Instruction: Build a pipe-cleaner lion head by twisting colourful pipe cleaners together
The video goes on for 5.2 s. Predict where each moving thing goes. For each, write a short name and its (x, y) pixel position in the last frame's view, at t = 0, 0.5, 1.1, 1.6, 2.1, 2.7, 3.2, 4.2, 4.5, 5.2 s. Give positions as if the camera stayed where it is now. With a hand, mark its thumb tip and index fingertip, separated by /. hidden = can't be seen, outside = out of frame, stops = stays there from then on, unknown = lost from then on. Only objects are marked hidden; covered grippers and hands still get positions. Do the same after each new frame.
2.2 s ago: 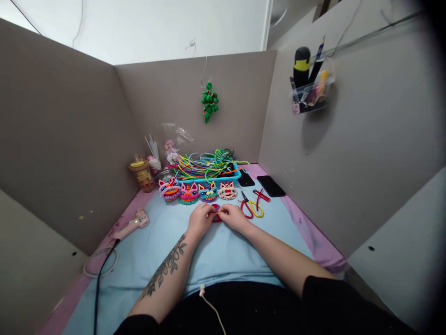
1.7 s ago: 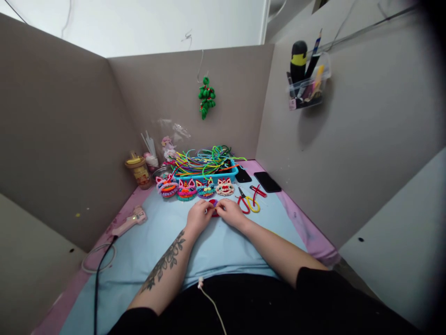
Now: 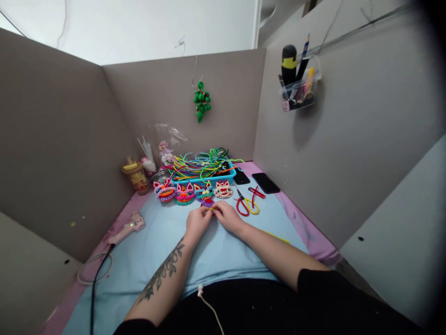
yellow pipe cleaner: (268, 233) (252, 222) (255, 217) (252, 214) (274, 237) (256, 227) (254, 225) (265, 233) stops
left hand: (210, 211)/(212, 211) (209, 212)/(211, 216) (211, 211)/(213, 215) (210, 209)/(210, 215) (207, 210)/(208, 214) (207, 208)/(208, 214) (207, 209)/(206, 202) (212, 214)/(205, 197) stops

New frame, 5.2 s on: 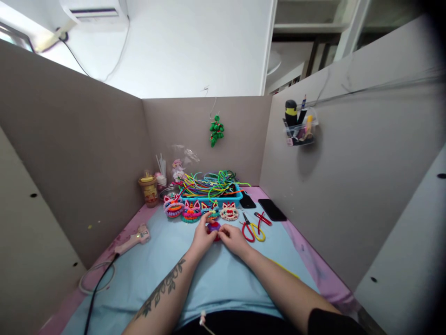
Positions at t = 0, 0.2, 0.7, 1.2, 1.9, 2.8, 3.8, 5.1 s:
yellow pipe cleaner: (275, 262) (256, 252) (219, 231) (258, 247) (257, 248) (265, 255) (259, 240) (255, 234)

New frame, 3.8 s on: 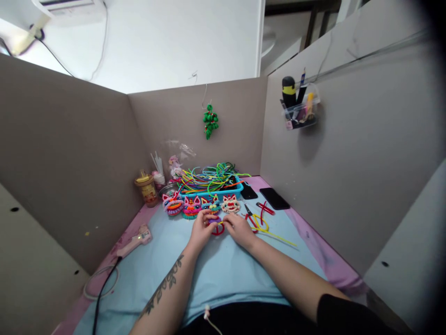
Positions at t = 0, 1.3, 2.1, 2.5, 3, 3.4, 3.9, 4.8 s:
red and purple pipe-cleaner lion head frame: (217, 225) (219, 228) (219, 224) (222, 215) (219, 216) (217, 216) (197, 208) (214, 217)
yellow pipe cleaner: (262, 232) (257, 227) (257, 226) (259, 221) (257, 224) (257, 227) (222, 212) (228, 202)
left hand: (217, 222)/(211, 213) (221, 225)/(212, 209) (220, 225)/(211, 205) (216, 218)/(213, 211) (220, 222)/(219, 217) (220, 222)/(218, 216) (199, 210)/(194, 205) (214, 218)/(210, 213)
right hand: (225, 222)/(223, 224) (224, 222)/(226, 225) (225, 223)/(226, 225) (229, 215)/(228, 218) (226, 219)/(223, 221) (225, 219)/(222, 221) (232, 215)/(229, 213) (236, 205)/(234, 209)

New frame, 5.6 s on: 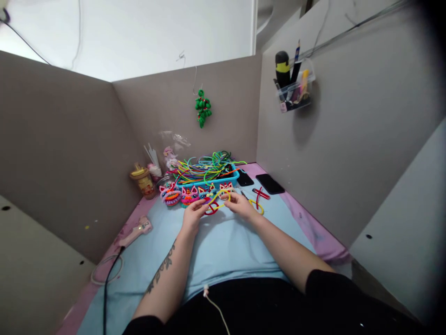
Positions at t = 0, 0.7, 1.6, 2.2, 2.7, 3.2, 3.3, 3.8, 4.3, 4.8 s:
red and purple pipe-cleaner lion head frame: (210, 206) (214, 210) (213, 209) (207, 201) (202, 200) (209, 202) (210, 202) (213, 206) stops
yellow pipe cleaner: (224, 193) (218, 209) (217, 209) (206, 218) (203, 239) (204, 234) (202, 235) (227, 214) (220, 227) (229, 209)
left hand: (209, 206)/(206, 201) (214, 211)/(211, 205) (212, 208)/(209, 204) (204, 203)/(199, 200) (201, 202)/(196, 199) (209, 206)/(206, 202) (211, 207)/(207, 202) stops
right hand: (223, 203)/(222, 199) (218, 211)/(217, 211) (218, 209)/(218, 211) (210, 227)/(201, 224) (212, 256)/(207, 267) (215, 207)/(214, 207) (216, 206)/(214, 207) (219, 206)/(217, 208) (218, 207)/(214, 207) (221, 206)/(219, 207)

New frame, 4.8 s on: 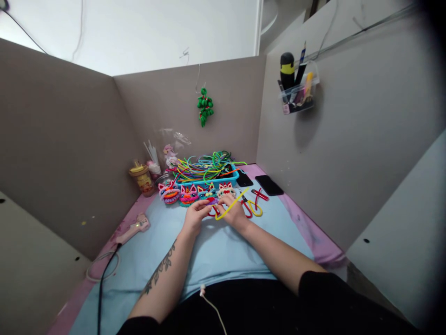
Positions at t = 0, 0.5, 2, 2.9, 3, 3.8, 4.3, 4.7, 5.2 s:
yellow pipe cleaner: (228, 209) (230, 208) (237, 202) (222, 197) (222, 196) (218, 219) (219, 214) stops
right hand: (220, 206)/(218, 207) (210, 215)/(207, 216) (218, 205)/(217, 208) (219, 201)/(219, 206) stops

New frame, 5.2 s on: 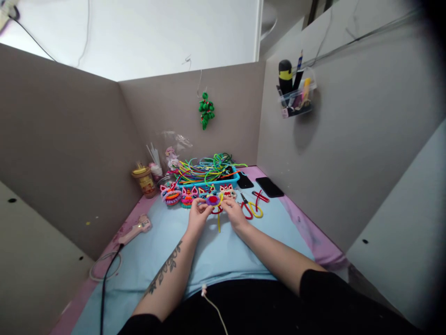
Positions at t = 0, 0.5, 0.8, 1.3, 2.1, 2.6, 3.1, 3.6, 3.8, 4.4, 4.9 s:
yellow pipe cleaner: (220, 214) (220, 215) (221, 222) (211, 226) (216, 216) (217, 216) (214, 216) (215, 214) (218, 208) (222, 207) hidden
left hand: (213, 207)/(205, 202) (211, 206)/(202, 203) (211, 206)/(204, 203) (211, 206)/(206, 203) (215, 209)/(213, 200) (215, 208)/(212, 202) (212, 205)/(211, 211) stops

